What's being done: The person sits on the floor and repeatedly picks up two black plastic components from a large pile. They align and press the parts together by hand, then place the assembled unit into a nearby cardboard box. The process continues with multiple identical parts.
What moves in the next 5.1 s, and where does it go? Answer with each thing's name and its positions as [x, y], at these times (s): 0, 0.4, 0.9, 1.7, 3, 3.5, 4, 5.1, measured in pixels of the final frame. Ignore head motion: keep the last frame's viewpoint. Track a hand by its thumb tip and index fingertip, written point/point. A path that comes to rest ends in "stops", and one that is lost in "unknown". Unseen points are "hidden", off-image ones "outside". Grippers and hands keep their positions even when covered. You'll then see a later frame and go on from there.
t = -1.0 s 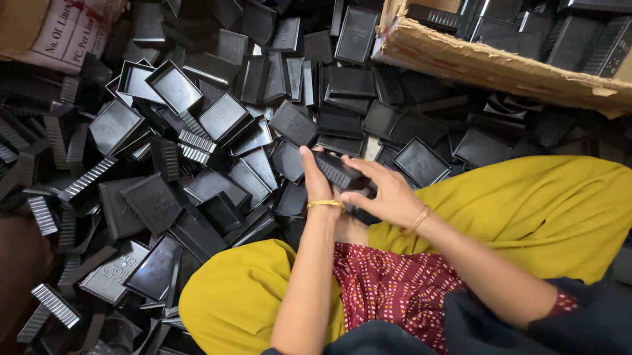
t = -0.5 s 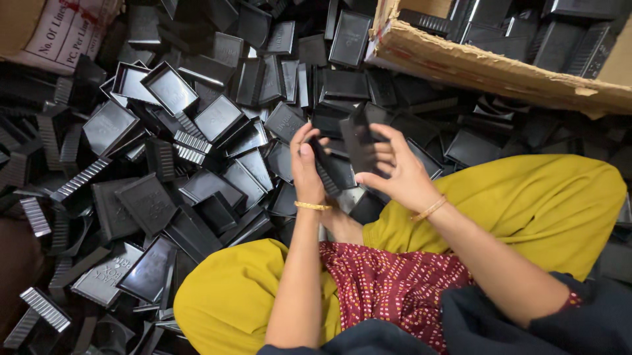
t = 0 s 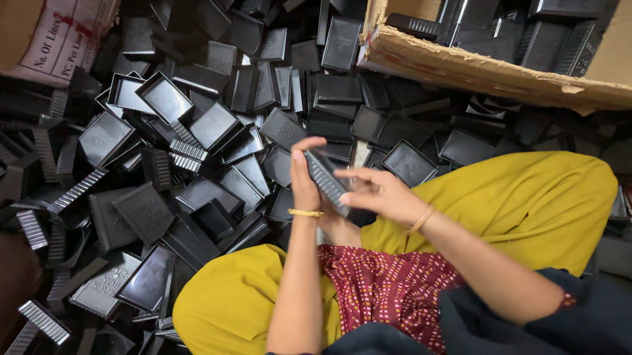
black plastic box half: [282, 129] [282, 129] [291, 134] [326, 184] [331, 193] [438, 69] hidden hidden
black ribbed plastic lid: [334, 151] [334, 151] [334, 151] [340, 173] [337, 190] [438, 60] hidden hidden
black plastic box half: hidden hidden hidden hidden [353, 170] [353, 170] [335, 170] [334, 192]
black ribbed plastic lid: [409, 165] [409, 165] [409, 165] [409, 165] [409, 165] [409, 165] [397, 159] [342, 186]
left hand: [294, 153]/[317, 143] [290, 153]/[298, 166] [288, 128]/[269, 107] [299, 155]/[324, 145] [298, 152]/[326, 162] [330, 139]/[327, 132] [328, 157]/[319, 136] [315, 154]/[319, 157]
right hand: [348, 201]/[342, 173] [346, 196]/[351, 181] [383, 119]/[378, 116] [341, 199]/[351, 152] [344, 202]/[336, 201] [437, 92]/[442, 107] [386, 168]/[390, 136] [350, 197]/[340, 180]

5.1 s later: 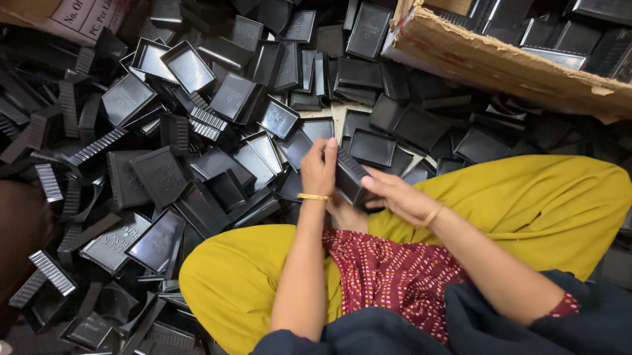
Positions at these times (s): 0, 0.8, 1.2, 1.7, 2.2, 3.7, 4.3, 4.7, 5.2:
black plastic box half: hidden [244, 171] [345, 147] [326, 176] [340, 184] hidden hidden hidden hidden
black ribbed plastic lid: hidden hidden [375, 138] [351, 178] [348, 182] hidden hidden hidden hidden
black plastic box half: hidden hidden hidden [315, 133] [315, 133] [329, 164] [345, 169] [350, 164] hidden
black ribbed plastic lid: hidden hidden hidden [378, 129] [378, 129] [341, 160] [352, 165] [347, 175] [435, 112]
glossy black plastic tray: [278, 118] [278, 118] [278, 118] [278, 118] [278, 118] [278, 118] [278, 118] [278, 118] [296, 118]
black plastic box half: hidden hidden hidden [410, 128] [410, 128] [410, 128] [410, 128] [410, 128] [384, 123]
left hand: [331, 141]/[333, 145] [298, 165]/[282, 169] [329, 150]/[323, 124] [298, 151]/[324, 141] [314, 150]/[334, 154] [303, 140]/[322, 128] [325, 142]/[341, 134] [323, 137]/[318, 152] [307, 137]/[302, 126]
right hand: [361, 187]/[351, 170] [413, 116]/[427, 85] [384, 147]/[383, 131] [348, 190]/[355, 157] [346, 189]/[342, 180] [337, 181]/[349, 146] [350, 178]/[349, 153] [353, 186]/[360, 171] [390, 137]/[387, 120]

